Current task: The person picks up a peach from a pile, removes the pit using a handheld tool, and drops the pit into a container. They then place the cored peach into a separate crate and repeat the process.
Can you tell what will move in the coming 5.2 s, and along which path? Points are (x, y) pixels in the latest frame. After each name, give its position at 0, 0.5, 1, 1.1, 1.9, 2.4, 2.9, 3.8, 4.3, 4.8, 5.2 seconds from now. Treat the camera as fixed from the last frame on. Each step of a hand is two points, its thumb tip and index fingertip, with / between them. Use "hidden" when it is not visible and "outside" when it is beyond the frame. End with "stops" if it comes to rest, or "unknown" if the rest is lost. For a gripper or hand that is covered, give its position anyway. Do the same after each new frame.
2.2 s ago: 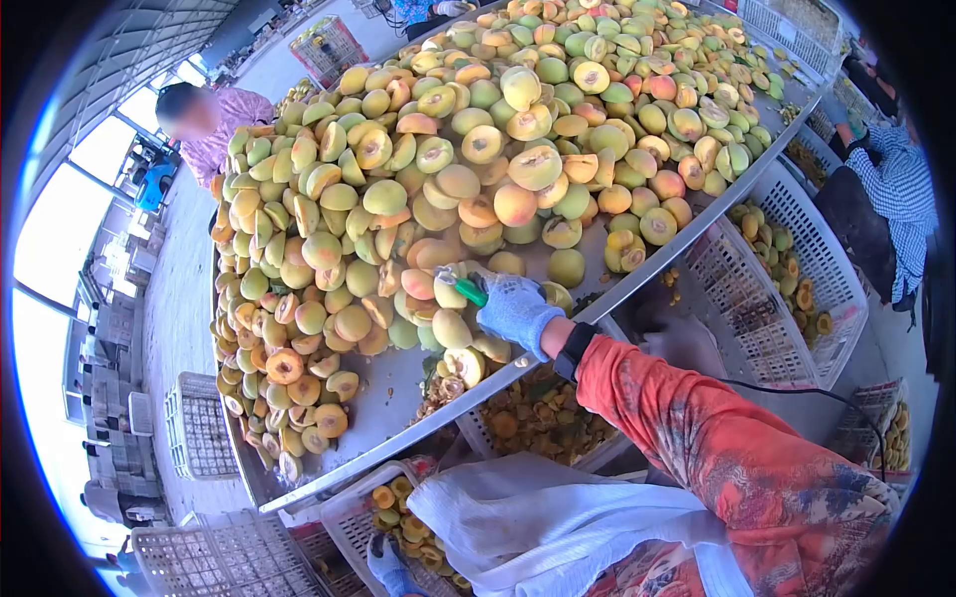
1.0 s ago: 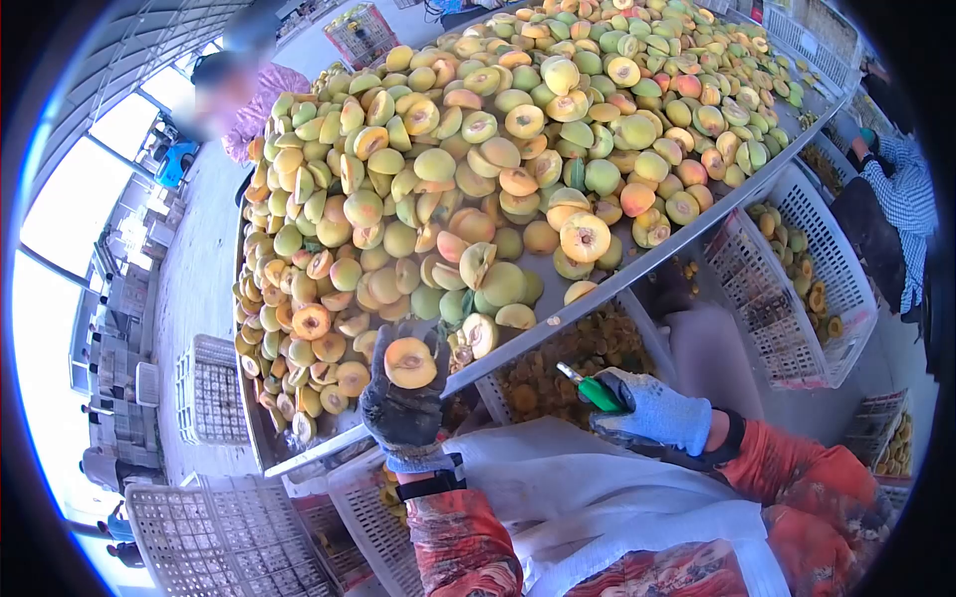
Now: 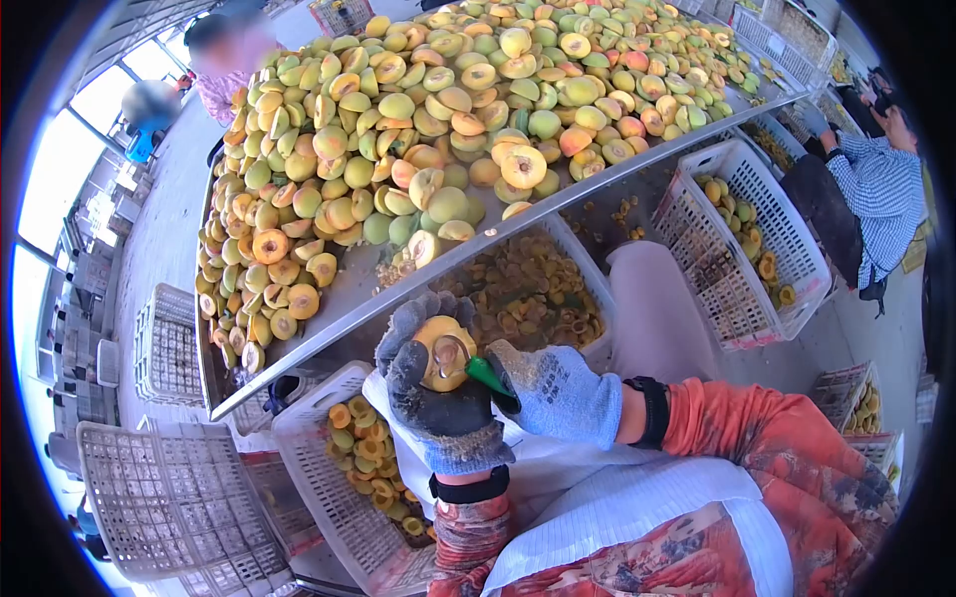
green-handled pitting tool: (481, 370) (498, 350) (513, 315) (511, 317) (521, 311) (535, 308) (530, 323) (523, 281) (492, 332) (550, 280) (553, 259)
yellow peach half: (442, 354) (481, 322) (493, 301) (495, 294) (516, 273) (515, 290) (519, 288) (483, 275) (408, 341) hidden hidden
yellow peach half: (423, 248) (423, 248) (423, 248) (423, 248) (423, 248) (423, 248) (423, 248) (423, 248) (423, 248) (424, 245) (390, 220)
left hand: (411, 358)/(406, 314) (459, 323)/(449, 290) (469, 276)/(480, 267) (498, 284)/(475, 256) (521, 250)/(505, 237) (503, 250)/(508, 256) (514, 254)/(511, 255) (447, 249)/(478, 235) (369, 313)/(399, 297) (432, 257)/(400, 236) (378, 222)/(384, 218)
right hand: (495, 399)/(494, 361) (513, 390)/(511, 343) (543, 331)/(526, 294) (543, 335)/(526, 298) (536, 338)/(540, 314) (557, 340)/(545, 323) (552, 355)/(544, 351) (546, 304)/(538, 263) (507, 360)/(503, 321) (555, 301)/(555, 273) (555, 276)/(552, 259)

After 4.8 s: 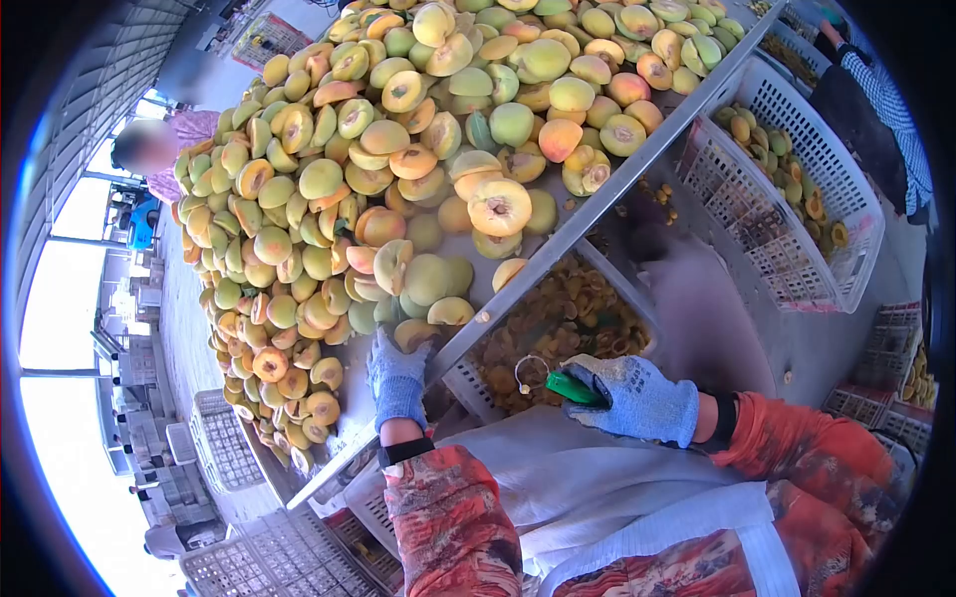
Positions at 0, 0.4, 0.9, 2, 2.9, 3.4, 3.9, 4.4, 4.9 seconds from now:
green-handled pitting tool: (563, 385) (559, 379) (496, 476) (513, 442) (505, 479) (502, 481) (501, 491) (545, 484) (532, 411)
yellow peach half: (414, 336) (351, 378) (463, 477) (480, 449) (468, 470) (472, 452) (485, 450) (449, 405) (515, 435)
left hand: (429, 343)/(388, 324) (340, 378)/(351, 350) (427, 463)/(440, 425) (438, 434)/(455, 408) (412, 438)/(431, 418) (424, 416)/(429, 401) (451, 412)/(458, 392) (408, 387)/(437, 350) (477, 404)/(485, 372)
right hand: (573, 414)/(569, 371) (564, 407)/(558, 375) (512, 502)/(519, 461) (551, 457)/(527, 423) (542, 517)/(534, 483) (535, 530)/(529, 496) (517, 529)/(521, 517) (565, 529)/(547, 514) (544, 436)/(544, 395)

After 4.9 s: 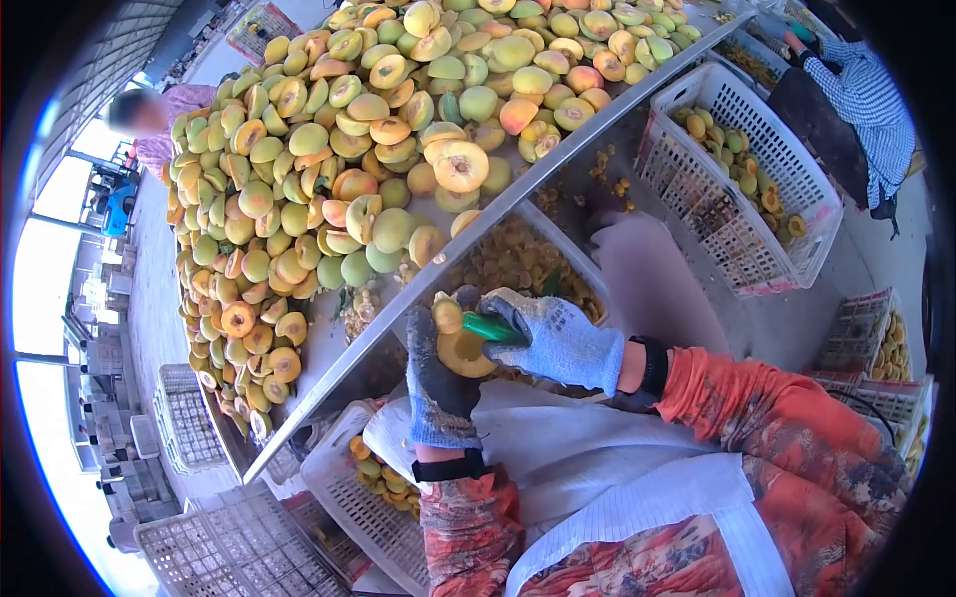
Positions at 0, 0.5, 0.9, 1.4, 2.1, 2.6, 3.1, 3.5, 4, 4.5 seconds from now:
green-handled pitting tool: (481, 325) (478, 355) (462, 386) (518, 307) (457, 380) (469, 429) (470, 384) (452, 405) (436, 391) (441, 382)
yellow peach half: (465, 348) (445, 342) (387, 393) hidden hidden hidden hidden hidden hidden hidden
large yellow peach half: (363, 218) (363, 218) (363, 218) (366, 210) (418, 380) (423, 425) (433, 374) (417, 389) (406, 352) (415, 327)
left hand: (430, 317)/(439, 295) (397, 322)/(429, 298) (351, 389)/(358, 365) (375, 218)/(342, 197) (376, 381)/(391, 342) (403, 423)/(391, 378) (411, 358)/(394, 335) (389, 372)/(374, 348) (358, 332)/(361, 302) (398, 307)/(373, 279)
right hand: (492, 351)/(492, 312) (509, 373)/(496, 337) (487, 406)/(478, 363) (533, 330)/(532, 296) (477, 410)/(495, 372) (487, 457)/(498, 417) (511, 402)/(483, 354) (493, 434)/(476, 395) (455, 428)/(441, 386) (459, 442)/(446, 417)

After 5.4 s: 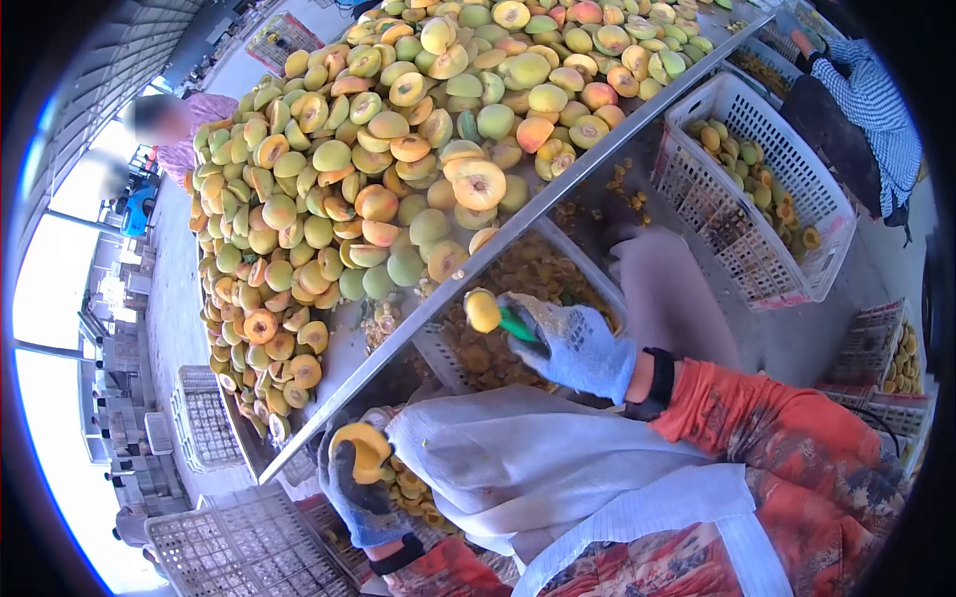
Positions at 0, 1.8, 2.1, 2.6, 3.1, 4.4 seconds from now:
green-handled pitting tool: (512, 322) (508, 333) (493, 393) (498, 424) (508, 437) (474, 403)
green peach half: (405, 267) (395, 336) (432, 388) (444, 432) (470, 449) (451, 418)
left hand: (349, 444)/(337, 420) (377, 321)/(392, 293) (427, 380)/(425, 353) (420, 418)/(436, 381) (436, 428)/(458, 398) (462, 399)/(426, 375)
right hand: (519, 345)/(514, 302) (522, 359)/(518, 317) (518, 420)/(502, 369) (509, 449)/(514, 410) (518, 462)/(534, 428) (517, 426)/(507, 387)

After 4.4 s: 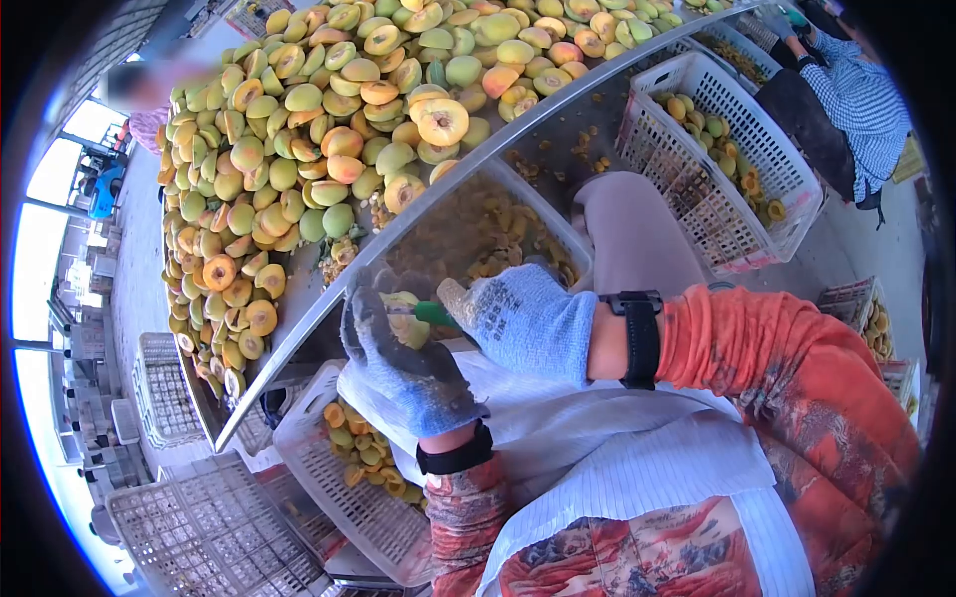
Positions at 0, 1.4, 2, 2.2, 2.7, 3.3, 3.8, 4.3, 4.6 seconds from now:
green-handled pitting tool: (429, 312) (418, 333) (431, 313) (423, 299) (443, 280) (480, 222) (431, 266) (450, 266) (483, 245)
green peach half: (403, 318) (393, 318) (410, 296) (402, 267) (419, 267) (385, 245) (406, 250) (327, 308) hidden
left hand: (416, 301)/(379, 275) (346, 287)/(384, 269) (366, 261)/(390, 256) (365, 237)/(380, 232) (391, 218)/(418, 223) (377, 227)/(378, 210) (373, 223)/(390, 204) (290, 291)/(301, 272) (322, 274)/(311, 258)
right hand: (475, 338)/(464, 295) (451, 375)/(448, 333) (467, 360)/(469, 343) (437, 343)/(430, 316) (469, 326)/(468, 304) (488, 256)/(500, 239) (475, 276)/(447, 242) (461, 298)/(455, 256) (501, 271)/(499, 236)

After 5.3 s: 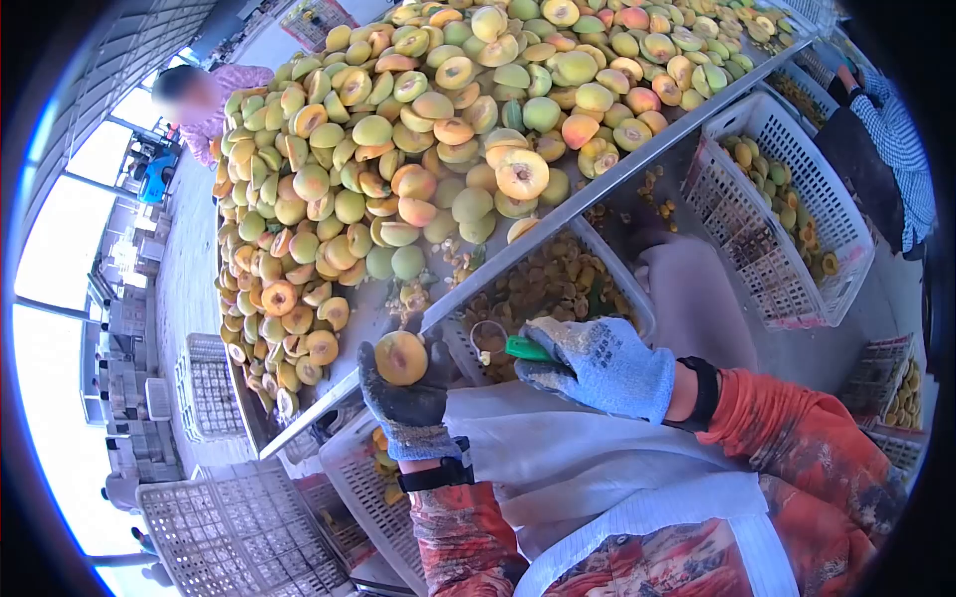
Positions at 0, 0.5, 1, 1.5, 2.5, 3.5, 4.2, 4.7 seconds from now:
green-handled pitting tool: (521, 348) (506, 429) (501, 479) (506, 427) (531, 406) (496, 353) (549, 308) (549, 298)
yellow peach half: (400, 358) (467, 437) (472, 485) (471, 432) (494, 379) (462, 350) hidden hidden
orange-blushed peach half: (417, 210) (417, 210) (417, 210) (417, 210) (417, 210) (417, 210) (417, 210) (410, 235)
left hand: (361, 349)/(392, 323) (448, 415)/(448, 380) (453, 471)/(446, 436) (431, 405)/(447, 376) (455, 343)/(464, 332) (443, 324)/(443, 296) (362, 292)/(361, 291) (415, 236)/(408, 223)
right hand: (533, 377)/(538, 335) (523, 458)/(527, 416) (503, 502)/(505, 469) (540, 456)/(523, 402) (548, 446)/(535, 442) (539, 370)/(509, 326) (564, 332)/(558, 292) (568, 313)/(554, 282)

